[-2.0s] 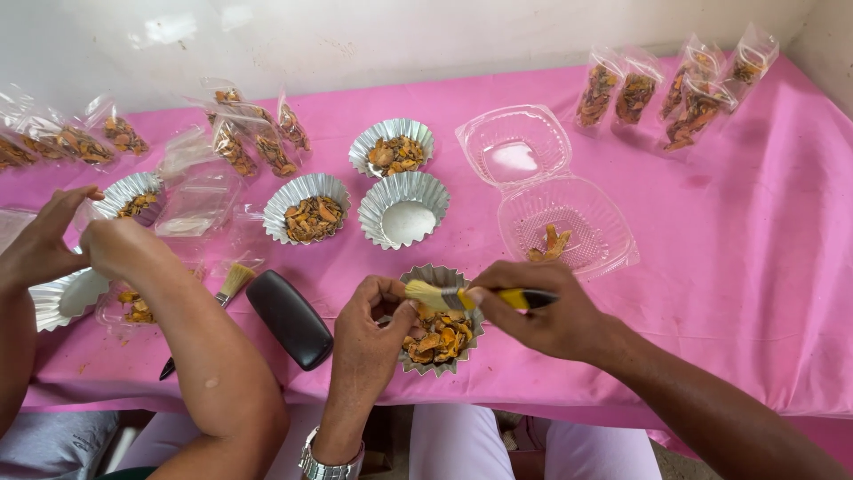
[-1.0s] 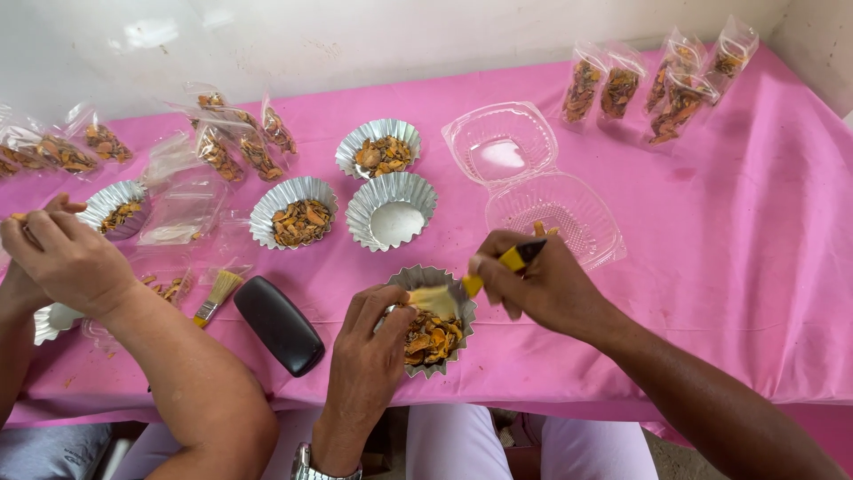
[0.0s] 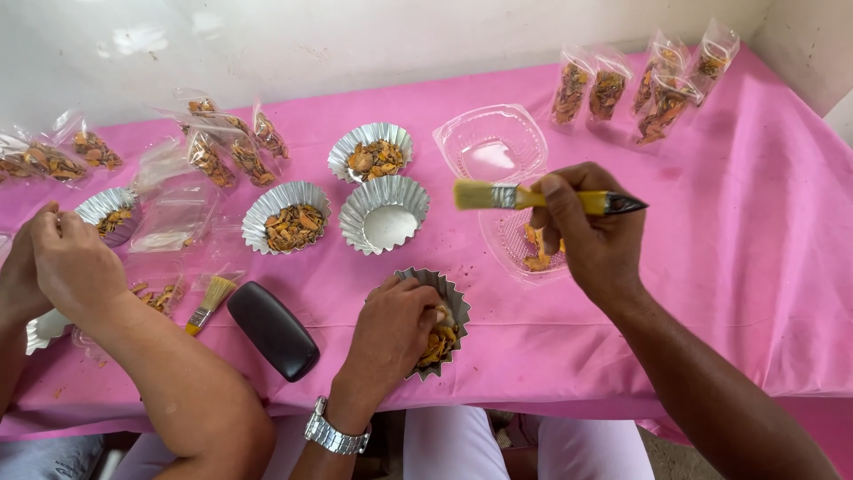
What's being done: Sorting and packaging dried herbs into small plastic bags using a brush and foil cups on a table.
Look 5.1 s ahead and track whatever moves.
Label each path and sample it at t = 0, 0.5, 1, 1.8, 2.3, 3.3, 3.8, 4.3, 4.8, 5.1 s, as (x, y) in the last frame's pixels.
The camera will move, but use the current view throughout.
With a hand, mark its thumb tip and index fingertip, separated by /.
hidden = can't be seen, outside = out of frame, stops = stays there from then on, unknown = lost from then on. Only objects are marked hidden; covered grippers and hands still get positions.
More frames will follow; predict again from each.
yellow-handled paintbrush: (544, 199) (469, 288) (460, 290) (485, 253) (471, 275) (600, 162) (550, 196) (465, 290) (477, 253) (503, 254)
dried orange herb slice: hidden hidden hidden hidden hidden hidden hidden (396, 282) (400, 283) (405, 267)
left hand: (439, 315)/(440, 313) (391, 289)/(396, 287) (386, 284)/(396, 281) (401, 318)/(406, 301) (402, 307)/(397, 311) (517, 220)/(497, 239) (424, 312)/(420, 309) (394, 284)/(397, 289) (396, 290)/(402, 293) (400, 274)/(404, 276)
right hand: (549, 179)/(539, 189) (463, 277)/(462, 286) (459, 286)/(457, 290) (485, 236)/(486, 255) (471, 268)/(467, 275) (618, 148)/(614, 163) (551, 183)/(552, 191) (463, 285)/(463, 290) (474, 250)/(467, 253) (509, 245)/(506, 250)

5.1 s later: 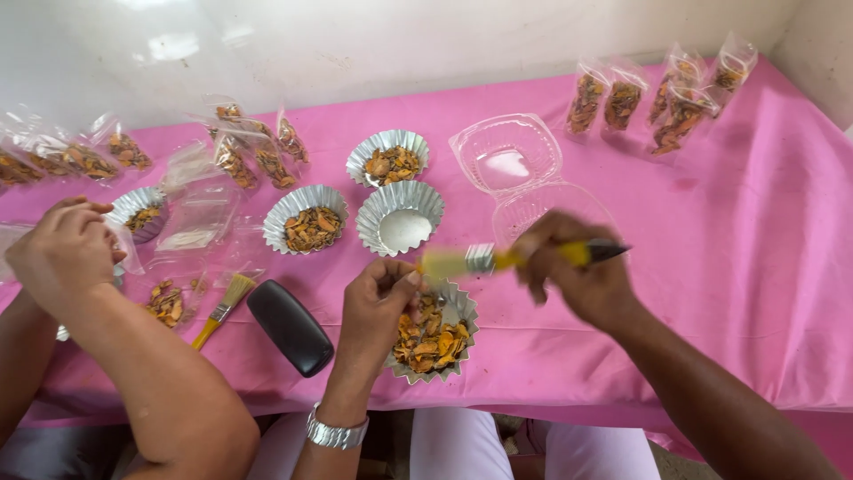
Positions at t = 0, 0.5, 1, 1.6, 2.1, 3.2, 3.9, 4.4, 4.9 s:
yellow-handled paintbrush: (517, 257) (621, 167) (510, 265) (481, 340) (480, 334) (474, 331) (646, 252) (491, 334) (477, 342)
dried orange herb slice: hidden hidden hidden (410, 297) (405, 302) (410, 317) hidden hidden hidden
left hand: (415, 276)/(419, 278) (459, 260)/(462, 274) (417, 322)/(419, 325) (397, 289)/(397, 302) (396, 303)/(394, 314) (411, 320)/(405, 296) (413, 340)/(413, 334) (417, 316)/(419, 317) (402, 311)/(406, 311)
right hand: (523, 249)/(520, 254) (645, 150)/(633, 169) (510, 265)/(509, 267) (476, 340)/(474, 343) (473, 337)/(471, 336) (473, 341)/(478, 350) (660, 240)/(657, 252) (494, 341)/(489, 339) (480, 354)/(477, 343)

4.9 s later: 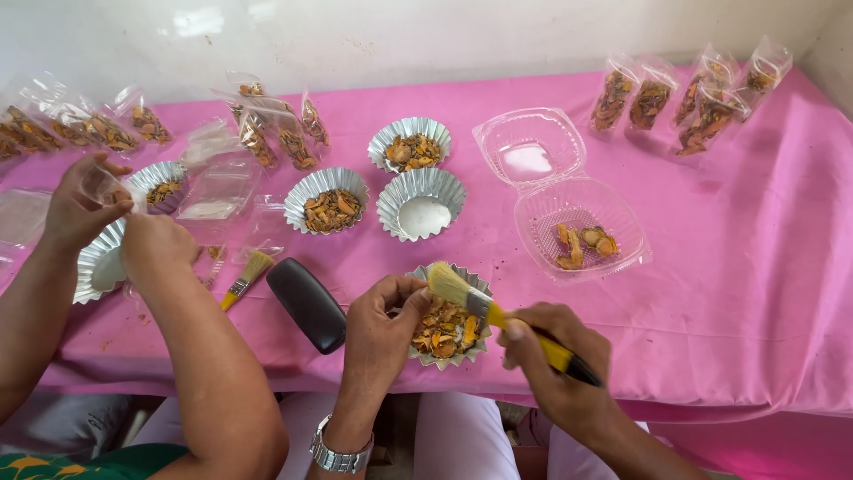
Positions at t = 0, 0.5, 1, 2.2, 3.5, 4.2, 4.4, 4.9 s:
yellow-handled paintbrush: (509, 321) (555, 319) (555, 287) (503, 342) (522, 315) (685, 265) (676, 270) (531, 328)
dried orange herb slice: (431, 291) (448, 285) (452, 282) hidden hidden hidden hidden hidden
left hand: (430, 290)/(432, 291) (443, 294)/(438, 293) (445, 293)/(445, 285) (427, 286)/(429, 287) (431, 294)/(435, 296) (536, 229)/(537, 223) (462, 312)/(459, 308) (458, 290)/(462, 302)
right hand: (512, 333)/(508, 323) (560, 319)/(556, 322) (555, 296)/(556, 293) (504, 346)/(504, 350) (523, 321)/(519, 316) (713, 263)/(710, 271) (702, 266)/(699, 277) (536, 337)/(533, 332)

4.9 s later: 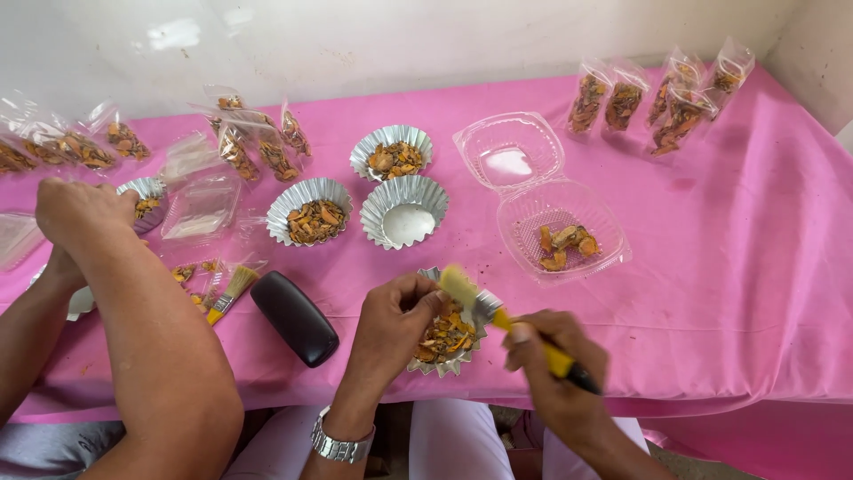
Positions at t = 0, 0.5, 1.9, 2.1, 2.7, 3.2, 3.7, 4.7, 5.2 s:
yellow-handled paintbrush: (514, 328) (520, 337) (603, 312) (536, 323) (519, 338) (507, 329) (660, 290) (507, 348) (516, 340)
dried orange herb slice: hidden hidden hidden (447, 284) (434, 294) (431, 294) hidden hidden hidden
left hand: (442, 293)/(446, 305) (432, 287)/(432, 294) (424, 302)/(430, 298) (440, 292)/(446, 295) (433, 293)/(436, 291) (425, 300)/(431, 289) (539, 226)/(550, 197) (421, 283)/(423, 292) (423, 297)/(428, 290)
right hand: (520, 337)/(516, 332) (530, 340)/(526, 338) (620, 311)/(617, 319) (542, 334)/(539, 329) (520, 350)/(519, 342) (507, 330)/(509, 341) (684, 288)/(681, 299) (513, 356)/(511, 355) (517, 351)/(511, 347)

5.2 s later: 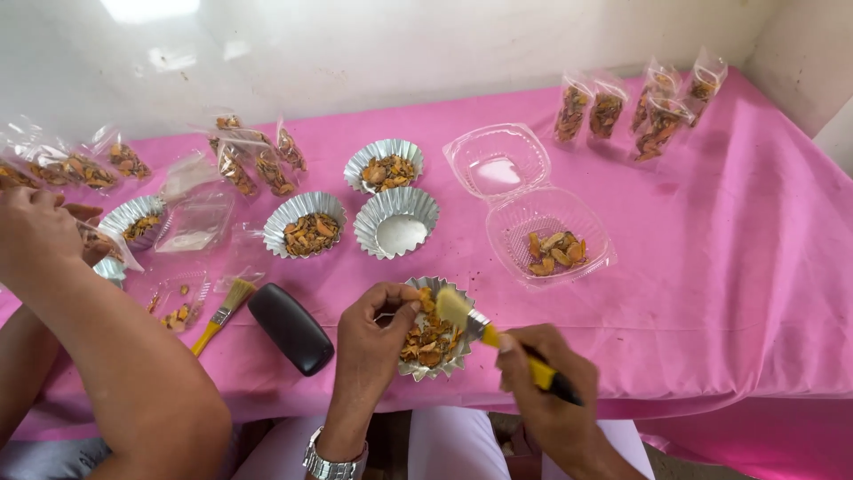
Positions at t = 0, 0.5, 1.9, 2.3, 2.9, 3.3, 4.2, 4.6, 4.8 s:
yellow-handled paintbrush: (504, 343) (601, 296) (500, 345) (642, 292) (609, 307) (566, 322) (508, 329) (620, 314) (662, 312)
dried orange herb slice: (425, 300) (505, 259) hidden hidden hidden hidden hidden hidden hidden
dried orange herb slice: hidden hidden hidden hidden hidden hidden (419, 303) (520, 240) hidden
left hand: (415, 305)/(420, 297) (497, 259)/(502, 265) (424, 308)/(424, 315) (513, 233)/(520, 215) (426, 323)/(442, 310) (435, 323)/(439, 323) (409, 314)/(412, 318) (501, 240)/(499, 252) (511, 207)/(501, 233)
right hand: (505, 354)/(500, 349) (609, 297)/(610, 301) (504, 356)/(501, 348) (656, 287)/(658, 296) (625, 304)/(624, 313) (572, 327)/(571, 328) (513, 342)/(515, 331) (638, 311)/(634, 321) (684, 308)/(677, 321)

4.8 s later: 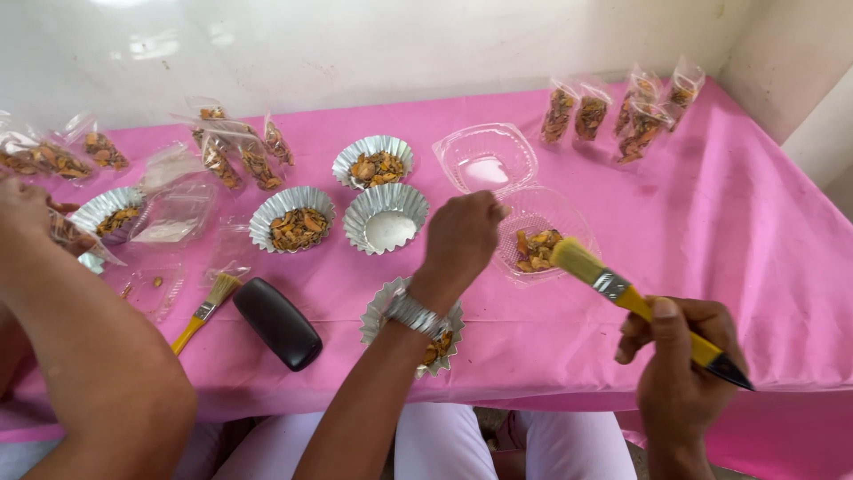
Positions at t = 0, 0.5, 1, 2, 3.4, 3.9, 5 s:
yellow-handled paintbrush: (644, 307) (562, 324) (493, 356) (556, 306) (493, 351) (504, 348) (611, 303)
left hand: (499, 205)/(490, 230) (415, 336)/(418, 335) (408, 298)/(407, 317) (460, 278)/(444, 283) (408, 304)/(411, 308) (418, 309)/(420, 298) (428, 350)/(429, 353)
right hand: (664, 302)/(657, 315) (573, 323)/(571, 330) (497, 367)/(498, 363) (565, 310)/(566, 312) (500, 359)/(501, 359) (516, 357)/(515, 358) (631, 296)/(631, 311)

